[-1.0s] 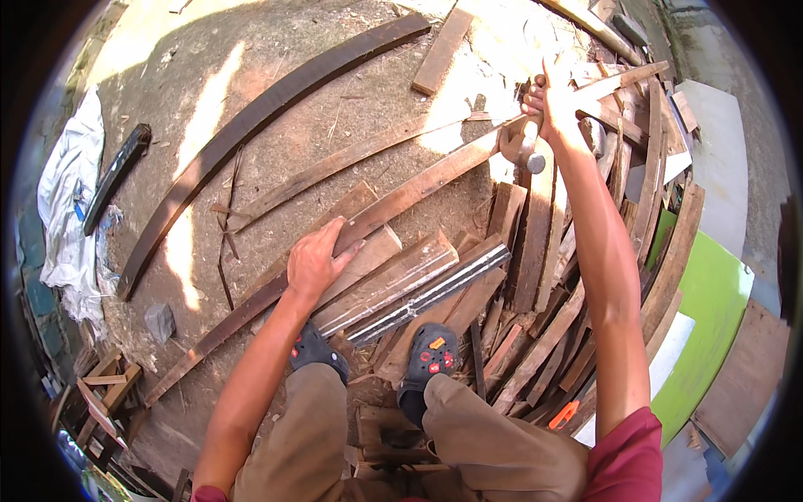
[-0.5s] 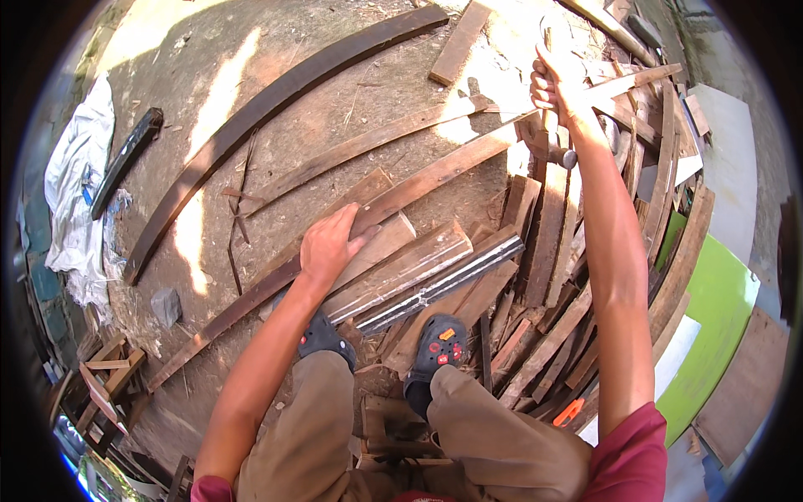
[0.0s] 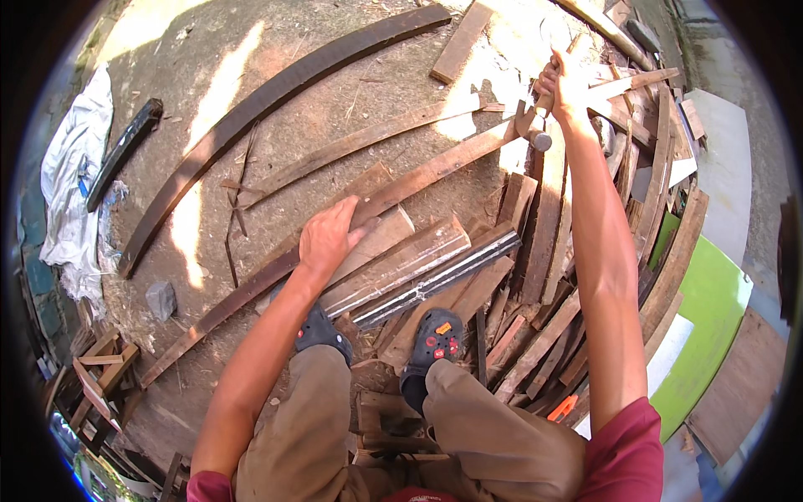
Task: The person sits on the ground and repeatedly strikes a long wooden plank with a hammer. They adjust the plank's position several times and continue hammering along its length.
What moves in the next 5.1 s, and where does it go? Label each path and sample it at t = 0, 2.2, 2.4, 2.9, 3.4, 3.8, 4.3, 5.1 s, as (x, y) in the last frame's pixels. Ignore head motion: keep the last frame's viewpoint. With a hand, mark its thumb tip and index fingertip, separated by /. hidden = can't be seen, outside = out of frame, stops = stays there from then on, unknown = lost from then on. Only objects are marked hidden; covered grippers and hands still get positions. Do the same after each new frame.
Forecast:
claw hammer with wooden handle: (542, 108) (554, 114) (560, 124) (558, 144) (552, 148) (561, 139) (495, 337) (483, 318)
long reddish-brown wooden plank: (389, 196) (386, 202) (392, 198) (398, 196) (397, 197) (392, 197) (374, 210) (379, 205)
left hand: (368, 226)/(353, 198) (367, 233)/(359, 201) (367, 233)/(360, 201) (366, 236)/(359, 203) (363, 237)/(357, 203) (365, 232)/(357, 201) (397, 251)/(394, 211) (383, 235)/(374, 215)
right hand: (552, 48)/(554, 65) (579, 73)/(574, 79) (593, 90)/(584, 94) (588, 123)/(580, 129) (584, 121)/(574, 139) (614, 106)/(612, 139) (586, 356)/(586, 368) (495, 298)/(515, 330)

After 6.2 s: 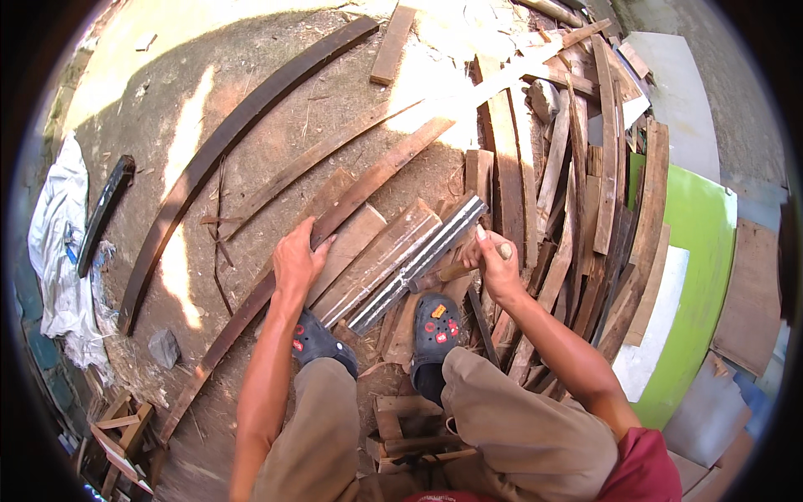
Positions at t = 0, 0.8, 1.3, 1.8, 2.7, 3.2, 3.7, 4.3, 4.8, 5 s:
claw hammer with wooden handle: (457, 270) (519, 116) (513, 69) (515, 59) (483, 185) (468, 303) (482, 254) (422, 207) (393, 167) (398, 163)
long reddish-brown wooden plank: (358, 193) (353, 187) (372, 181) (367, 184) (349, 190) (349, 193) (349, 193) (335, 211) (327, 217) (323, 223)
left hand: (331, 240)/(310, 220) (346, 226)/(324, 197) (353, 220)/(336, 196) (348, 225)/(335, 202) (355, 214)/(337, 185) (406, 296)/(410, 286) (322, 209)/(309, 197) (324, 215)/(315, 207) (317, 219)/(318, 211) (316, 219)/(314, 210)
right hand: (474, 235)/(474, 256) (575, 70)/(567, 86) (546, 24)/(541, 35) (546, 15)/(546, 26) (555, 126)/(559, 158) (517, 294)/(529, 300) (466, 247)/(488, 268) (478, 140)/(489, 171) (432, 98)/(438, 110) (442, 88)/(441, 103)

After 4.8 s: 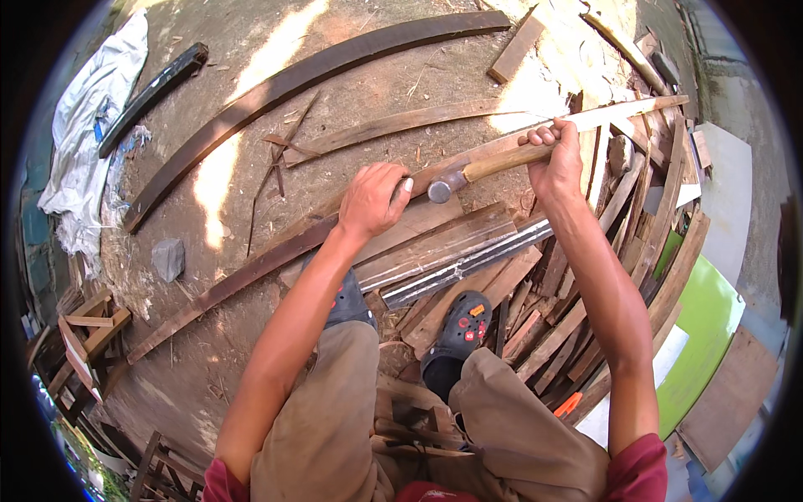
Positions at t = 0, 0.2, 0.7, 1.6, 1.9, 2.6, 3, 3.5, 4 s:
claw hammer with wooden handle: (496, 163) (499, 161) (486, 158) (541, 161) (524, 178) (486, 163) (488, 153) (472, 157) (460, 137)
long reddish-brown wooden plank: (414, 183) (407, 187) (364, 210) (362, 209) (362, 209) (364, 205) (377, 192) (370, 198) (405, 189)
left hand: (404, 181)/(404, 173) (404, 181)/(401, 171) (305, 224)/(290, 214) (308, 225)/(287, 231) (303, 226)/(286, 230) (303, 222)/(285, 224) (298, 221)/(282, 226) (312, 211)/(295, 198) (431, 175)/(429, 149)
right hand: (555, 119)/(556, 132) (566, 114)/(560, 127) (526, 159)/(540, 140) (551, 171)/(556, 163) (537, 193)/(553, 187) (530, 156)/(532, 155) (531, 146)/(531, 143) (506, 178)/(507, 169) (559, 140)/(536, 149)

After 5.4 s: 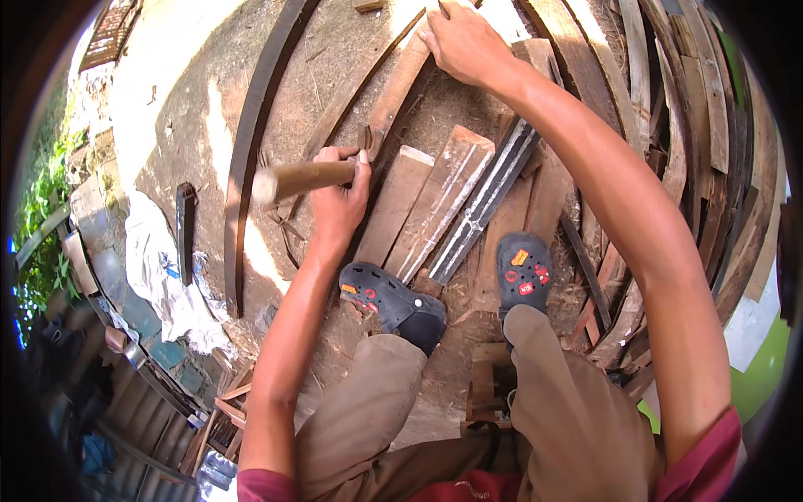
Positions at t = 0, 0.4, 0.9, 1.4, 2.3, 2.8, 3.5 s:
claw hammer with wooden handle: (314, 176) (296, 189) (289, 187) (289, 187) (269, 146) (268, 150) (294, 201)
long reddish-brown wooden plank: (376, 132) (378, 137) (378, 138) (380, 137) (361, 148) (364, 153) (383, 104)
left hand: (364, 156)/(356, 154) (346, 156)/(344, 149) (339, 157)/(342, 151) (341, 156)/(344, 154) (303, 130)/(314, 156) (301, 132)/(314, 157) (326, 178)/(346, 188)
right hand: (427, 30)/(440, 24) (432, 27)/(447, 19) (433, 27)/(446, 20) (430, 25)/(443, 10) (410, 32)/(422, 33) (394, 21)/(418, 19) (479, 94)/(492, 53)

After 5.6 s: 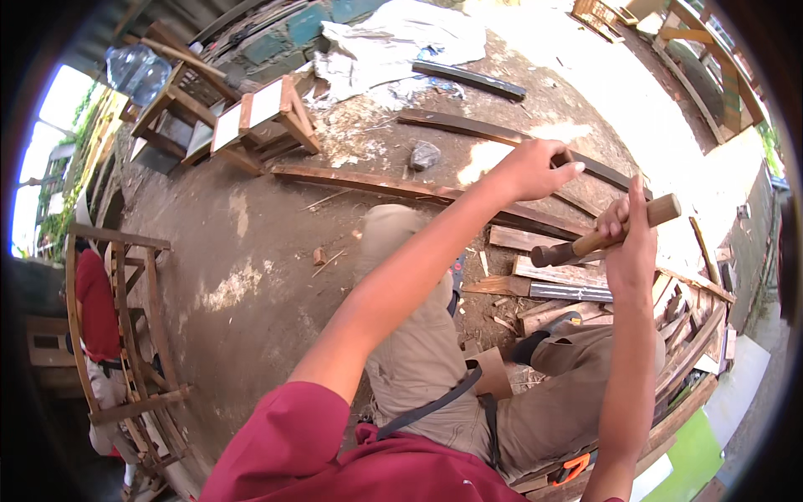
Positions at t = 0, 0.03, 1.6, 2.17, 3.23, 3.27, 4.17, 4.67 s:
claw hammer with wooden handle: (597, 238) (601, 240) hidden hidden hidden hidden (697, 62) (564, 245)

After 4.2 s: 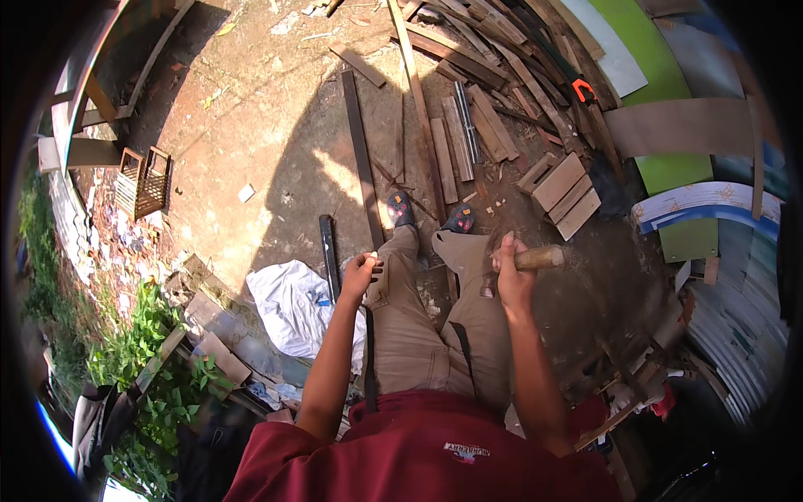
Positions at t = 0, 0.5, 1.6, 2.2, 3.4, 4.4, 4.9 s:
claw hammer with wooden handle: (522, 260) (467, 174) (434, 127) (427, 113) stops
left hand: (374, 253)/(378, 256) (394, 175)/(388, 179) (432, 155)/(425, 149) (428, 155)/(425, 149) (426, 127)/(418, 122) (439, 126)/(420, 122) (443, 124)/(424, 122)
right hand: (506, 236)/(499, 260) (455, 167)/(460, 181) (421, 97)/(426, 109) (415, 89)/(420, 99) (411, 80)/(419, 92) (418, 87)/(421, 94) (421, 78)/(424, 83)

